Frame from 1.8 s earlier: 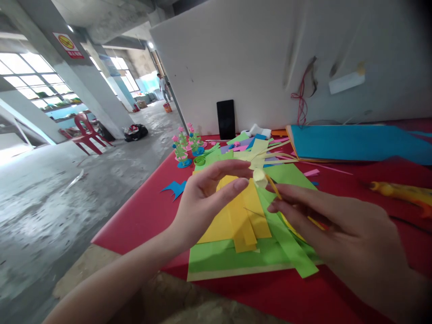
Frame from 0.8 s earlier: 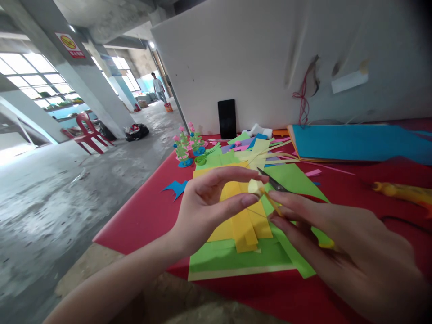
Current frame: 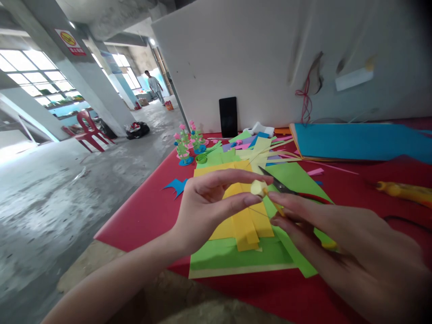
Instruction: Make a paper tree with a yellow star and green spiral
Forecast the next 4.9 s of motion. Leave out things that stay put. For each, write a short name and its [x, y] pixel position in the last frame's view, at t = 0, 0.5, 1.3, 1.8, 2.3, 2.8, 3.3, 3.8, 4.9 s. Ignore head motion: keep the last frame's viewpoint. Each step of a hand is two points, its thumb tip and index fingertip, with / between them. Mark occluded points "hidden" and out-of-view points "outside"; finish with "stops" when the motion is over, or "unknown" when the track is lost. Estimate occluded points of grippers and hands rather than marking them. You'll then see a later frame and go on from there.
pale yellow paper star on a yellow stick: [264, 192] [263, 192] [263, 190] [263, 191] [281, 183] [266, 184] [259, 190] [268, 179] [264, 191]
left hand: [259, 198]/[266, 181] [261, 198]/[267, 181] [257, 197]/[265, 179] [259, 198]/[267, 179] [263, 199]/[254, 146] [262, 193]/[264, 187] [262, 195]/[264, 201] [247, 189]/[259, 177] [259, 196]/[268, 178]
right hand: [290, 227]/[271, 201] [288, 224]/[270, 199] [286, 221]/[266, 197] [289, 222]/[267, 198] [292, 206]/[284, 178] [268, 200]/[265, 196] [258, 201]/[256, 205] [269, 195]/[266, 193] [286, 217]/[265, 197]

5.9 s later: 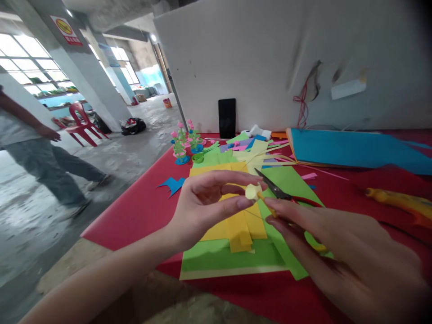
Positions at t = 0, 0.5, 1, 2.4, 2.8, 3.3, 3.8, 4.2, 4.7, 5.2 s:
pale yellow paper star on a yellow stick: [260, 195] [259, 195] [261, 192] [257, 199] [257, 200] [257, 200] [260, 195] [262, 191] [262, 187] [258, 189]
left hand: [254, 200]/[263, 185] [254, 205]/[260, 172] [253, 204]/[262, 172] [253, 200]/[270, 184] [253, 201]/[271, 185] [254, 201]/[272, 186] [241, 181]/[258, 157] [241, 182]/[253, 179] [245, 188]/[248, 166] [248, 192]/[250, 180]

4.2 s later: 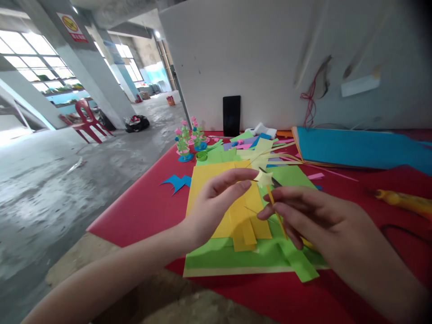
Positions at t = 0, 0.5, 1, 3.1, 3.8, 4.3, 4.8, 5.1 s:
pale yellow paper star on a yellow stick: [269, 191] [270, 186] [266, 189] [265, 197] [309, 151] [333, 149] [371, 136] [328, 147]
green paper spiral: [202, 156] [202, 156] [202, 156] [203, 155] [280, 195] [282, 199] [300, 209] [311, 196]
left hand: [247, 181]/[260, 177] [253, 187]/[257, 165] [256, 191]/[259, 179] [203, 153]/[203, 148] [280, 166]/[284, 166] [291, 185]/[292, 171] [303, 194]/[302, 175] [305, 198]/[306, 173]
right hand: [277, 210]/[269, 199] [278, 212]/[277, 200] [281, 214]/[273, 193] [267, 195]/[262, 198] [315, 160]/[303, 158] [331, 159]/[321, 156] [357, 148]/[351, 145] [320, 161]/[314, 159]

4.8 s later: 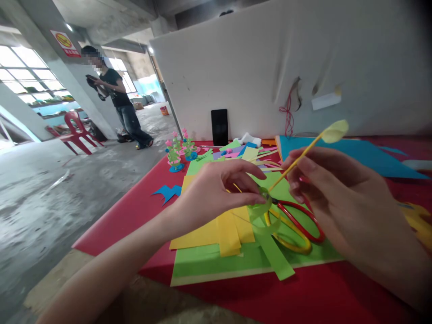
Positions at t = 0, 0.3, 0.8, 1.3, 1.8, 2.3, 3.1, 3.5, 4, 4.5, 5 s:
pale yellow paper star on a yellow stick: [307, 151] [284, 159] [269, 174] [264, 183] [261, 184] [262, 187] [287, 167] [285, 169] [283, 170] [279, 176] [271, 181]
green paper spiral: [262, 212] [268, 200] [254, 213] [253, 205] [248, 207] [253, 209] [275, 183] [273, 186] [273, 189] [267, 201] [260, 204]
left hand: [267, 199]/[267, 183] [267, 202]/[269, 181] [266, 190]/[264, 173] [263, 182]/[260, 168] [261, 185]/[261, 171] [261, 189]/[266, 172] [264, 210]/[265, 199] [262, 206]/[259, 207] [251, 197]/[252, 202] [250, 208]/[251, 212] [247, 186]/[253, 181]
right hand: [300, 161]/[297, 158] [279, 171]/[275, 168] [268, 184]/[265, 184] [263, 193]/[260, 191] [262, 194]/[259, 192] [262, 193]/[262, 195] [290, 165]/[287, 159] [284, 168]/[283, 168] [283, 172]/[283, 171] [277, 182]/[280, 183] [269, 185]/[270, 189]

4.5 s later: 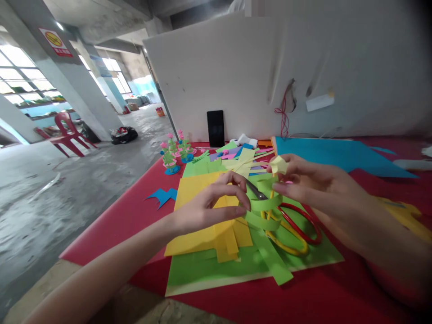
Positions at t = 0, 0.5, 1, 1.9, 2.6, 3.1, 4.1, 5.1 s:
pale yellow paper star on a yellow stick: [275, 179] [268, 185] [257, 194] [252, 198] [231, 177] [237, 183] stops
green paper spiral: [264, 206] [258, 210] [249, 220] [244, 219] [233, 196] [238, 201] [241, 203] [240, 199]
left hand: [247, 212]/[248, 216] [244, 190]/[249, 185] [252, 197]/[247, 198] [253, 201]/[249, 197] [231, 169]/[231, 174] [237, 176]/[237, 180] [240, 180]/[239, 184] [236, 177]/[236, 180]
right hand: [274, 185]/[277, 186] [265, 188]/[267, 192] [253, 196]/[253, 195] [253, 204]/[255, 204] [243, 212]/[243, 188] [241, 214]/[238, 193] [241, 216]/[235, 193] [248, 210]/[242, 188]

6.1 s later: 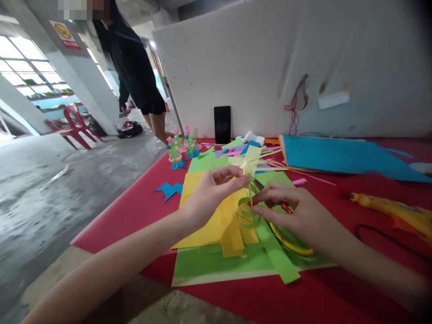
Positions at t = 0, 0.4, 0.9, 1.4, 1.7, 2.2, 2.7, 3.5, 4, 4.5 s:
pale yellow paper star on a yellow stick: [250, 184] [252, 186] [253, 187] [257, 181] [258, 181] [257, 182] [265, 191] [264, 188] [266, 207] [263, 209]
green paper spiral: [247, 213] [247, 216] [247, 221] [248, 218] [250, 223] [250, 223] [253, 230] [256, 234] [266, 236] [268, 241]
yellow hot glue gun: [396, 211] [396, 211] [396, 211] [396, 211] [396, 211] [396, 211] [396, 211] [396, 211] [396, 211] outside
left hand: [247, 182]/[245, 181] [253, 182]/[250, 182] [255, 183]/[247, 187] [259, 194]/[252, 191] [258, 204]/[256, 192] [260, 200]/[255, 201] [266, 209]/[264, 208] [264, 208]/[262, 208] [274, 223]/[269, 227] [271, 228]/[265, 230]
right hand: [251, 207]/[251, 208] [252, 208]/[253, 211] [251, 211]/[252, 213] [253, 207]/[254, 212] [255, 207]/[258, 211] [256, 206]/[256, 211] [263, 198]/[262, 198] [266, 191]/[263, 187] [396, 204]/[426, 219] [427, 221]/outside

